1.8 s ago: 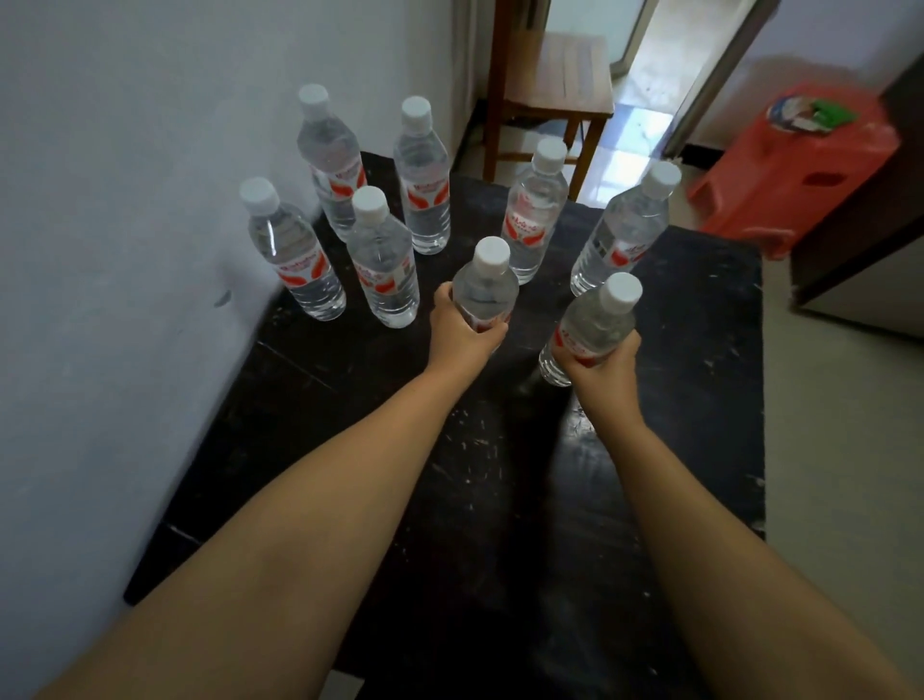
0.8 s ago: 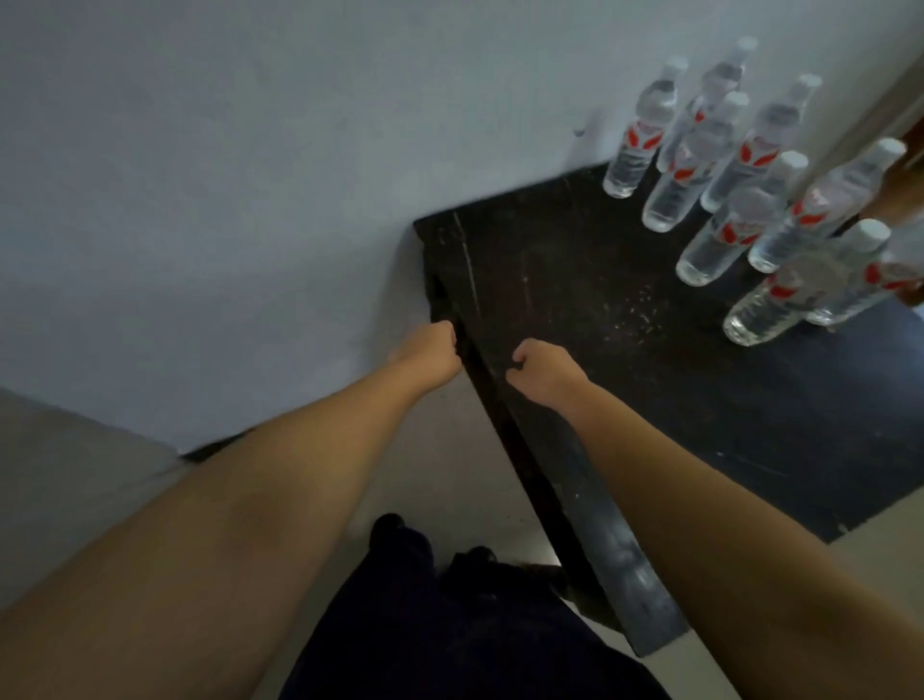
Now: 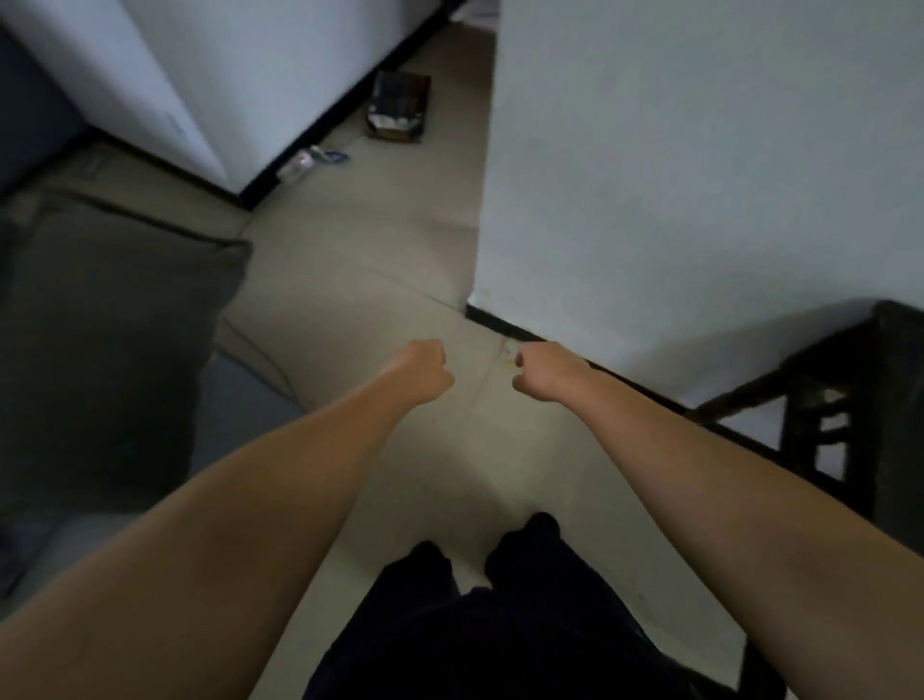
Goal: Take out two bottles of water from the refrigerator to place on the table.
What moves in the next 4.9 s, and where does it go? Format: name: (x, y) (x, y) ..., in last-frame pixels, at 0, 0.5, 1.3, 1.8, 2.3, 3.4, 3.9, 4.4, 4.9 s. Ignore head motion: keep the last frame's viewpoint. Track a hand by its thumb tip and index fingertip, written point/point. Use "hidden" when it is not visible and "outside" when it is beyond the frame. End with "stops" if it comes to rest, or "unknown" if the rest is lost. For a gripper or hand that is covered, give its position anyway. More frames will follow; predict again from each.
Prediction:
left hand: (444, 372)/(439, 358) (260, 500)/(257, 494) outside outside unknown
right hand: (522, 375)/(522, 361) (328, 431)/(324, 419) outside outside unknown

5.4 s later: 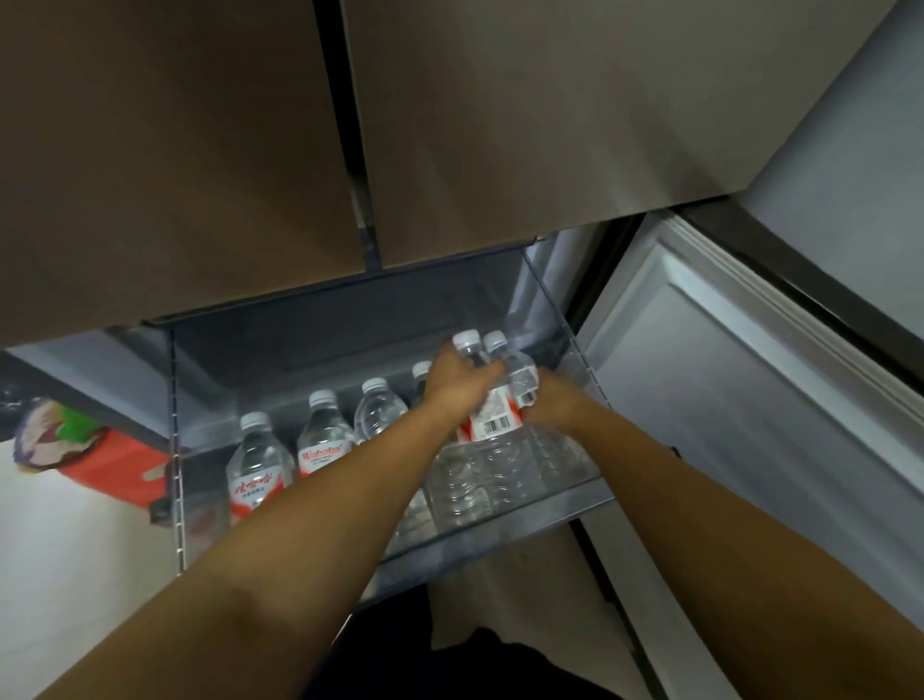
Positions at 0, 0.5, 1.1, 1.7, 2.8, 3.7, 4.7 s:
clear water bottle with red and white label: (495, 419) (491, 414) (437, 413) (502, 485) outside hidden hidden
clear water bottle with red and white label: (531, 404) (529, 401) (540, 380) (654, 500) outside hidden hidden
left hand: (503, 358)/(477, 349) (497, 391)/(470, 348) (432, 367)/(453, 387) (517, 396)/(564, 427) outside unknown
right hand: (496, 402)/(501, 402) (492, 391)/(502, 393) (530, 317)/(501, 349) (657, 409)/(606, 426) outside unknown

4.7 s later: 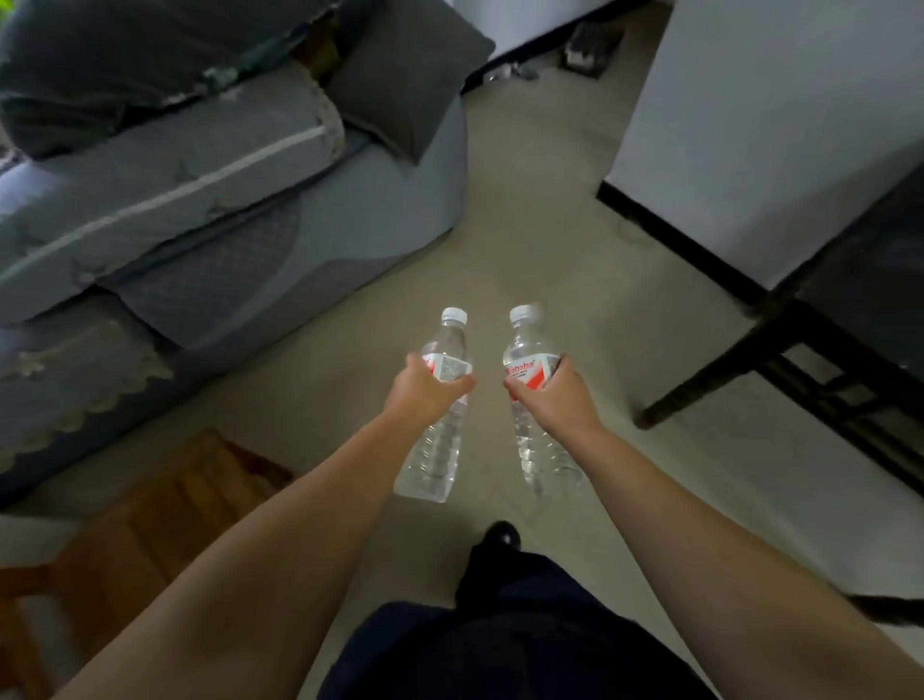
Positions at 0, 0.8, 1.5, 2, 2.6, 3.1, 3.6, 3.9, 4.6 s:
clear water bottle with red and white label: (437, 406) (582, 177) (819, 146) outside outside outside stops
clear water bottle with red and white label: (540, 403) (652, 237) (875, 218) outside outside outside outside stops
left hand: (473, 373)/(426, 363) (626, 151)/(607, 147) (887, 116)/(864, 109) outside outside outside outside outside (744, 109)/(740, 106)
right hand: (503, 379)/(542, 365) (649, 175)/(684, 197) (904, 141)/outside outside outside outside outside outside (780, 126)/(782, 133)

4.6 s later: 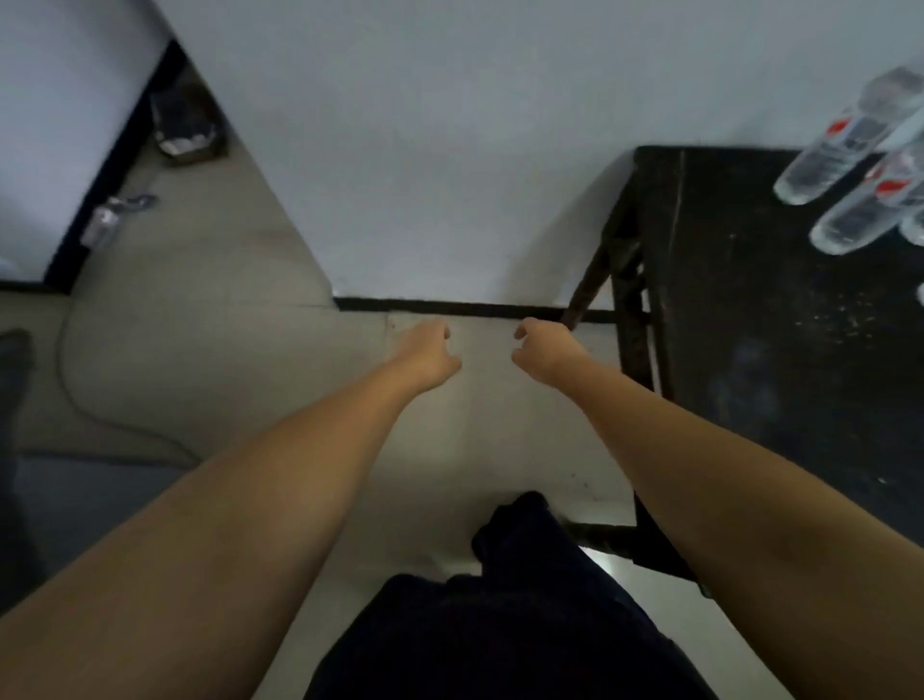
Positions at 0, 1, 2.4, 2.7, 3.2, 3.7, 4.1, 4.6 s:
left hand: (459, 358)/(445, 334) outside outside outside unknown
right hand: (516, 349)/(518, 334) (112, 659)/(120, 651) outside unknown

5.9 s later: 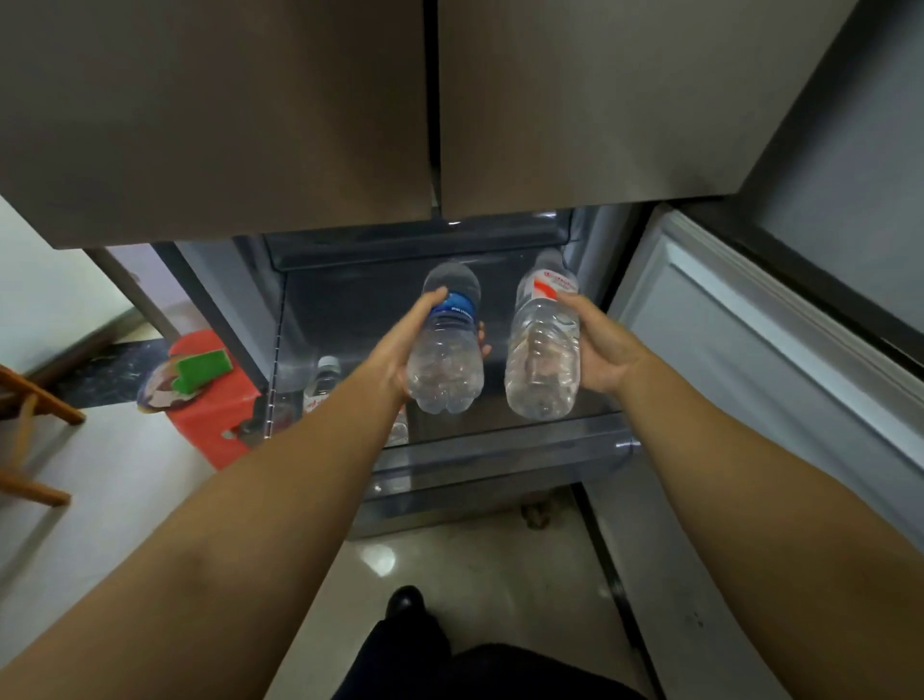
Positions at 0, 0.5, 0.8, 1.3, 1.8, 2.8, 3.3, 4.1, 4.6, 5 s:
clear water bottle with blue label: (448, 336) (581, 400) (619, 536) outside outside hidden hidden hidden hidden hidden
clear water bottle with red and white label: (544, 336) (720, 461) (740, 641) outside hidden hidden hidden hidden hidden hidden
left hand: (456, 293)/(475, 316) (617, 359)/(644, 403) (673, 508)/(668, 565) outside unknown
right hand: (541, 294)/(517, 312) (730, 418)/(665, 415) (739, 594)/(739, 568) outside unknown

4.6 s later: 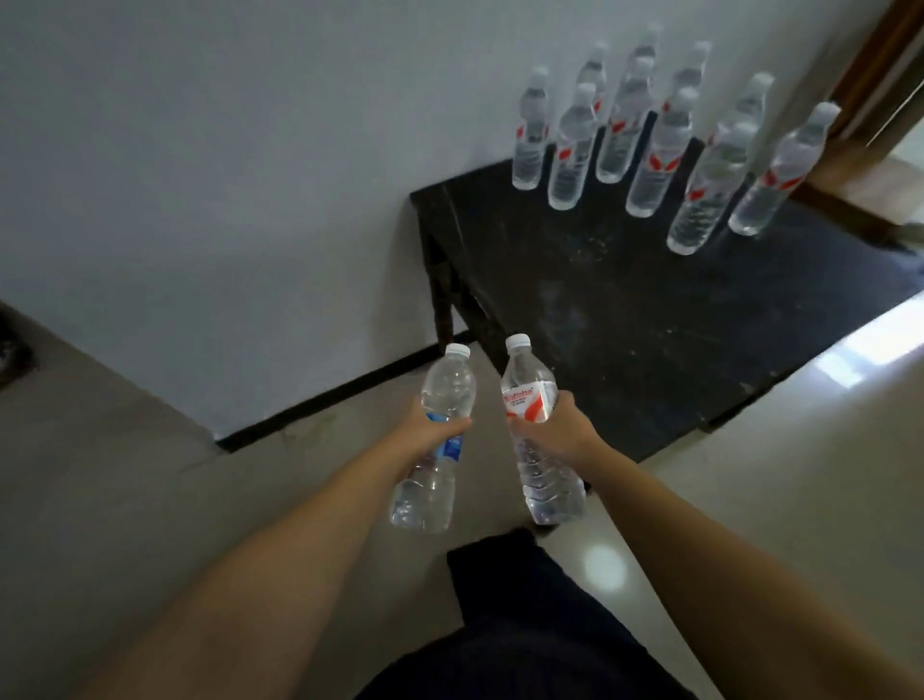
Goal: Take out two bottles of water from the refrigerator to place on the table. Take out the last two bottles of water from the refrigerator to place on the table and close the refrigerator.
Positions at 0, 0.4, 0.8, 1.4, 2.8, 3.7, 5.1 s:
clear water bottle with blue label: (436, 439) (519, 286) (574, 206) (607, 162) (600, 181) hidden hidden
clear water bottle with red and white label: (540, 432) (616, 297) (657, 235) (659, 205) (657, 214) hidden hidden
left hand: (471, 421)/(447, 403) (546, 284)/(519, 278) (593, 226)/(570, 205) (611, 201)/(607, 176) (475, 308)/(470, 302) (225, 633)/(207, 617) outside
right hand: (508, 416)/(547, 395) (591, 289)/(630, 286) (635, 245)/(677, 248) (634, 219)/(683, 224) (536, 332)/(542, 338) (316, 530)/(323, 520) outside

